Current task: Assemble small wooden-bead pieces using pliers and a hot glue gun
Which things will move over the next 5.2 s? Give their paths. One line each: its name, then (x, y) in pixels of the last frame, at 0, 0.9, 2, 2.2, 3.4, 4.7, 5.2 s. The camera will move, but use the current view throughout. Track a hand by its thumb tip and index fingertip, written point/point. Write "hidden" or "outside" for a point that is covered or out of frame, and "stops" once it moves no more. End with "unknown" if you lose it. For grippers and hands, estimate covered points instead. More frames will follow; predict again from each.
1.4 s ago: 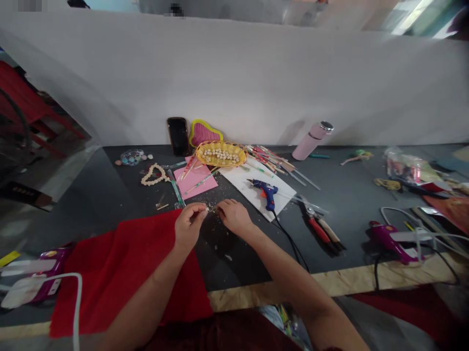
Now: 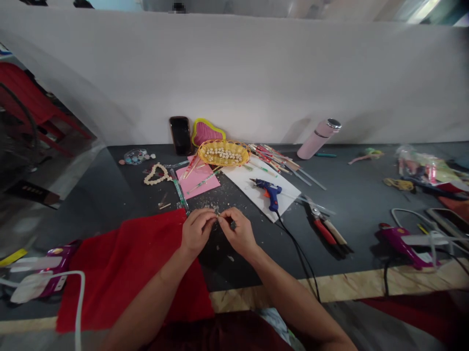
left hand: (213, 219)/(216, 216) (212, 217)/(215, 215) (217, 220)/(216, 225) stops

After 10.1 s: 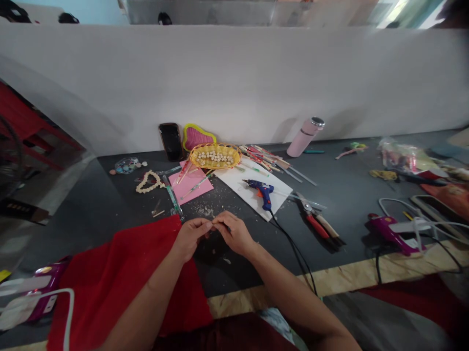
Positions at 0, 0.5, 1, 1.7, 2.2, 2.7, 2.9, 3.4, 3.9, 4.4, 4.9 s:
blue hot glue gun: (263, 190) (263, 190) (263, 190) (263, 190) (263, 190) (263, 190) (262, 190) (264, 190) (257, 192) (238, 210) (236, 211)
left hand: (212, 224)/(214, 227) (212, 224)/(211, 228) (212, 224)/(211, 226) (210, 224)/(209, 227) (211, 225)/(211, 227) (207, 220)/(208, 220) (205, 220)/(207, 220) stops

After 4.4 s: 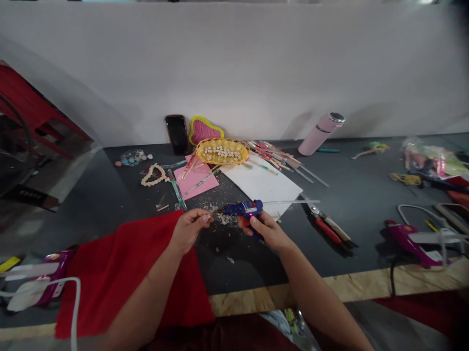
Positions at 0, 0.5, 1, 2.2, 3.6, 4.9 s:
blue hot glue gun: (246, 212) (244, 213) (244, 214) (244, 213) (275, 191) (275, 191)

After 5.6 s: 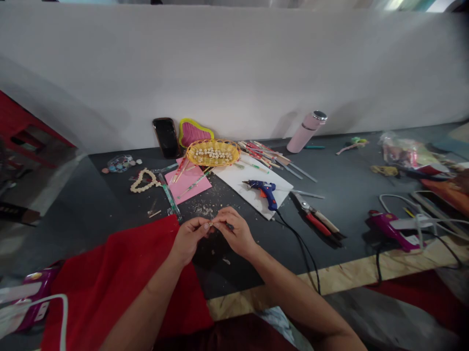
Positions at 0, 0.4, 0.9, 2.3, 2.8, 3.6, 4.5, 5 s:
blue hot glue gun: (265, 189) (265, 189) (265, 189) (265, 189) (265, 189) (265, 189) (248, 197) (240, 209)
small wooden bead piece: (211, 222) (212, 224) (212, 226) (213, 229) (213, 230) (211, 227) (204, 218) (201, 215)
left hand: (211, 225)/(212, 227) (210, 225)/(211, 227) (212, 227)/(212, 230) (213, 228)/(213, 232) (214, 231)/(214, 234) (209, 222)/(211, 224) (202, 218)/(204, 220) (198, 215)/(200, 216)
right hand: (217, 223)/(212, 225) (219, 224)/(214, 224) (219, 225)/(214, 229) (215, 235)/(210, 229) (216, 232)/(212, 231) (260, 198)/(262, 192) (254, 206)/(251, 206) (242, 219)/(237, 211)

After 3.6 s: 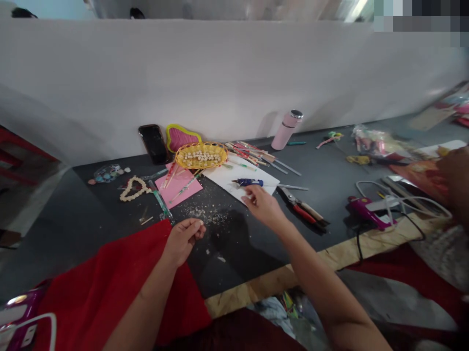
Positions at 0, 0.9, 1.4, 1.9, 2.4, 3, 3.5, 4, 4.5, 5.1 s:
blue hot glue gun: (253, 184) (235, 195) (229, 206) (224, 210) (224, 211) (223, 211) (223, 210) (223, 210) (227, 208) (256, 186)
small wooden bead piece: (203, 226) (196, 219) (192, 216) stops
left hand: (201, 222)/(203, 224) (194, 219)/(196, 221) (190, 216)/(192, 217) stops
right hand: (249, 195)/(250, 189) (241, 202)/(240, 203) (231, 215)/(227, 208) (228, 220)/(223, 210) (228, 220)/(223, 211) (227, 221)/(223, 211) (227, 221)/(222, 212) (227, 221)/(222, 211) (231, 215)/(225, 216) (256, 189)/(256, 191)

